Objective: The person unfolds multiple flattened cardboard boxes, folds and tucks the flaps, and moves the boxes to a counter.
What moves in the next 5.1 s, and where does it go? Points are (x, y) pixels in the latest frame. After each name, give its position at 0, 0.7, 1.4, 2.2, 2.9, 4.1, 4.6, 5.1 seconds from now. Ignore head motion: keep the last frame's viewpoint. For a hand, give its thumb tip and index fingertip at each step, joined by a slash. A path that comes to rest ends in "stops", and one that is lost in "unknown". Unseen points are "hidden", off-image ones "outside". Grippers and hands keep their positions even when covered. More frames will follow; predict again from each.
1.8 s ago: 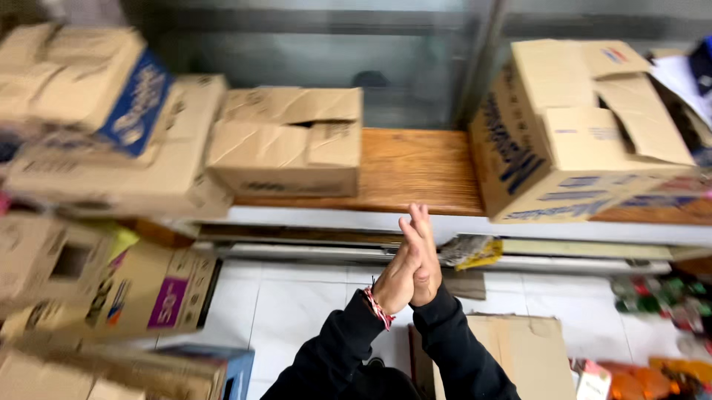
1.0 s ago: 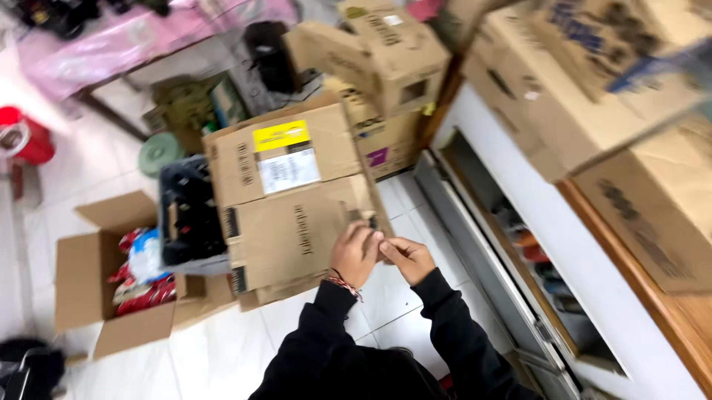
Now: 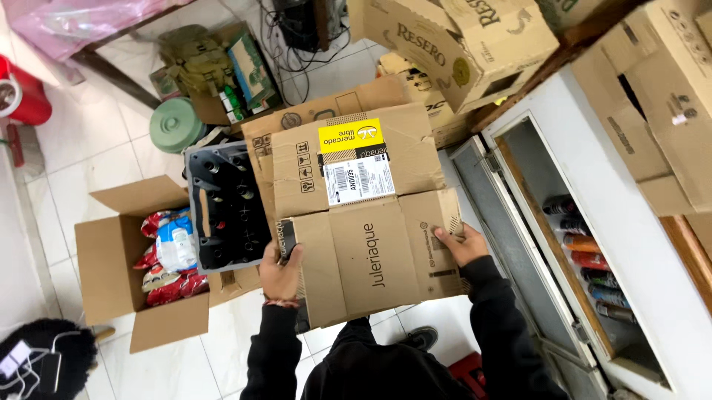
brown Juleriaque cardboard box with yellow label: (365, 211) (559, 338) outside outside outside outside outside outside
left hand: (301, 242)/(286, 238) (482, 286)/(470, 263) outside outside outside outside outside outside
right hand: (427, 229)/(439, 228) outside outside outside outside outside outside outside

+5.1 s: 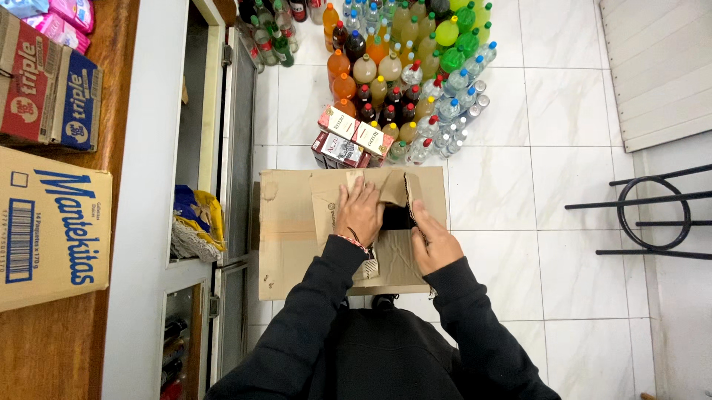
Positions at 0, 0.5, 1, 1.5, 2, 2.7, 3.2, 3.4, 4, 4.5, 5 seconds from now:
brown Juleriaque cardboard box with yellow label: (376, 226) (374, 226) (370, 233) (364, 232) (361, 240) (362, 237) (370, 239) (371, 241) (376, 208) (372, 233) (370, 236)
left hand: (384, 203)/(381, 189) (377, 193)/(376, 184) (370, 237)/(377, 219) (351, 255)/(355, 227) (348, 240)/(336, 214) (353, 241)/(369, 200) (360, 261)/(318, 213) (346, 259)/(318, 219) (291, 252)/(310, 224) (330, 261)/(313, 239) (315, 260)/(305, 242)
right hand: (415, 230)/(411, 201) (391, 252)/(386, 226) (375, 264)/(377, 235) (374, 254)/(363, 233) (360, 251)/(364, 260) (358, 256)/(365, 236) (394, 249)/(425, 224) (416, 231)/(419, 214) (449, 218)/(430, 216) (400, 227)/(437, 196) (365, 250)/(382, 198)

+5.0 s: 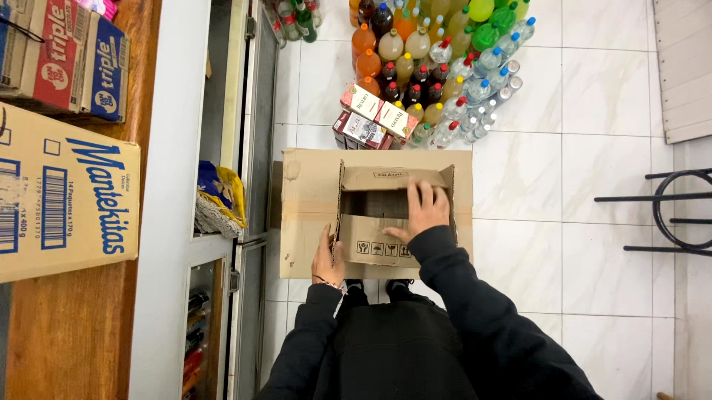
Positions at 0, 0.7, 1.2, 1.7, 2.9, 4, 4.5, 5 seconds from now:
brown Juleriaque cardboard box with yellow label: (395, 218) (399, 213) (395, 211) (394, 210) (382, 216) (391, 201) (337, 234) outside
left hand: (338, 240)/(328, 221) (407, 215)/(396, 193) (395, 183)/(390, 173) (389, 166)/(387, 173) (374, 209)/(371, 196) (289, 196)/(332, 189) (279, 278)/(269, 250) outside
right hand: (388, 232)/(410, 179) (433, 208)/(436, 188) (433, 222)/(429, 200) (423, 238)/(412, 223) (391, 254)/(392, 255) (480, 187)/(447, 183) (426, 203)/(405, 201) (262, 321)/(220, 288)

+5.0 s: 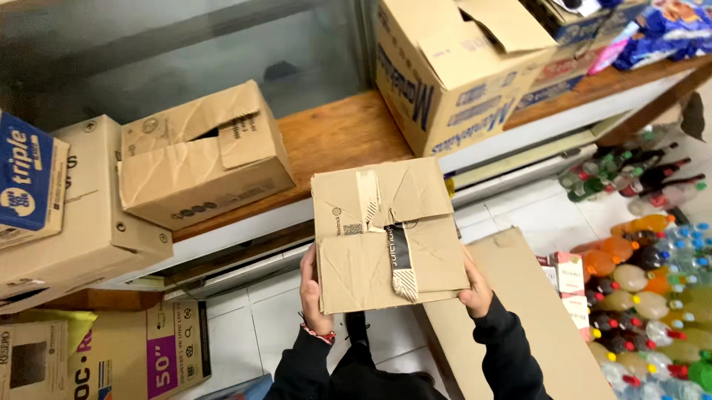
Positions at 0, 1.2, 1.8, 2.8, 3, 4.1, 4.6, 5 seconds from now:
brown Juleriaque cardboard box with yellow label: (386, 233) (348, 125) (346, 134) stops
white Guaymallen cardboard box: hidden hidden hidden outside outside outside (238, 383) (399, 326)
left hand: (309, 284)/(317, 244) (301, 166)/(291, 157) (300, 184)/(291, 164) outside outside outside outside (342, 336)/(326, 308)
right hand: (461, 294)/(449, 243) (402, 142)/(408, 139) (354, 165)/(355, 147) outside outside outside (348, 349)/(328, 359) (460, 360)/(454, 349)

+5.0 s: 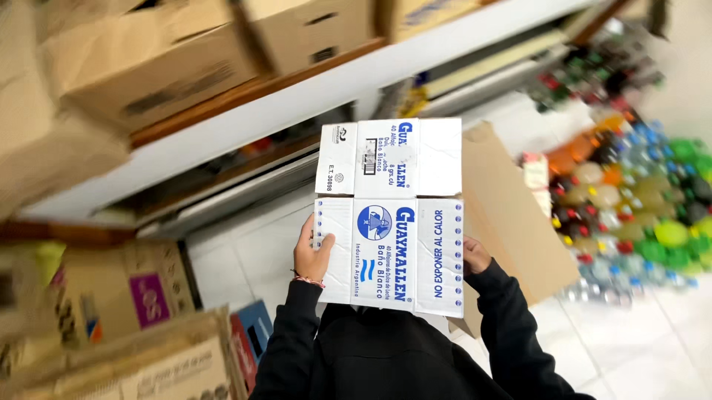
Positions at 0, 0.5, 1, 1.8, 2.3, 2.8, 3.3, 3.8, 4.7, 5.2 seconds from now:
white Guaymallen cardboard box: (389, 213) (529, 197) (558, 221) (555, 228) (567, 221) (578, 213) (564, 218) (548, 220) (537, 221) (539, 220)
left hand: (333, 234)/(314, 213) (514, 243)/(492, 203) (509, 201)/(500, 201) (511, 199)/(497, 200) (532, 201)/(535, 170) (517, 199)/(527, 172) (518, 230)/(551, 204) (545, 227)/(565, 218) (520, 223)/(532, 222) (520, 211)/(521, 198)
right hand: (447, 245)/(441, 239) (494, 241)/(497, 239) (533, 277)/(544, 276) (495, 250)/(511, 263) (500, 247)/(524, 233) (518, 218)/(590, 202) (569, 252)/(585, 249) (537, 251)/(552, 235) (489, 244)/(498, 231) (507, 254)/(507, 248)

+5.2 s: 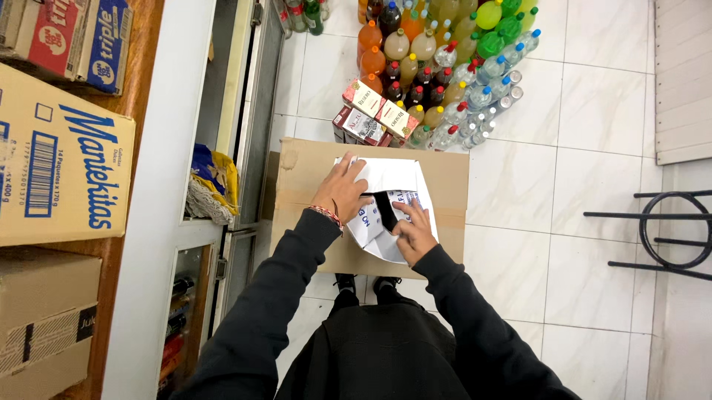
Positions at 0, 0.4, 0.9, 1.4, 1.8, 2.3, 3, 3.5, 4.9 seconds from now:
white Guaymallen cardboard box: (386, 209) (389, 209) (388, 192) (385, 211) (389, 206) (385, 206) (382, 204) (381, 204) (380, 213)
left hand: (373, 200)/(363, 187) (371, 196)/(375, 167) (314, 186)/(341, 185) (356, 212)/(346, 200) (364, 263)/(355, 231) (378, 235)/(374, 208) (391, 225)/(384, 196) (389, 179)/(388, 164) (371, 216)/(363, 205)
right hand: (401, 239)/(397, 237) (412, 223)/(406, 213) (451, 194)/(431, 194) (408, 216)/(421, 207) (429, 201)/(440, 156) (396, 214)/(404, 204) (406, 214)/(398, 185) (413, 216)/(407, 193) (380, 249)/(387, 240)

